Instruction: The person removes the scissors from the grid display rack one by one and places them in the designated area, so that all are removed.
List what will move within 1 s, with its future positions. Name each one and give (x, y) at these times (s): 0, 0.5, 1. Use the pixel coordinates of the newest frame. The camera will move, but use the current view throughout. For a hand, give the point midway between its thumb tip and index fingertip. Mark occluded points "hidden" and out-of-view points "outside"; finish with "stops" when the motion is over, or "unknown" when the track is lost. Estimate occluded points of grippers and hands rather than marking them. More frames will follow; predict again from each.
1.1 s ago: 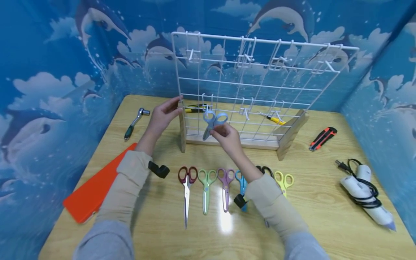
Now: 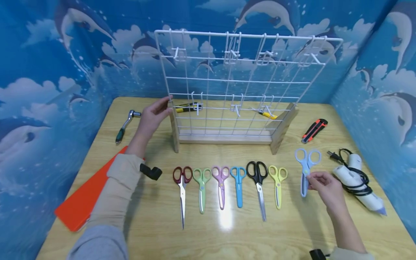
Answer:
pale blue scissors: (306, 168) (305, 183) (298, 184)
right hand: (309, 177) (308, 190) (303, 191)

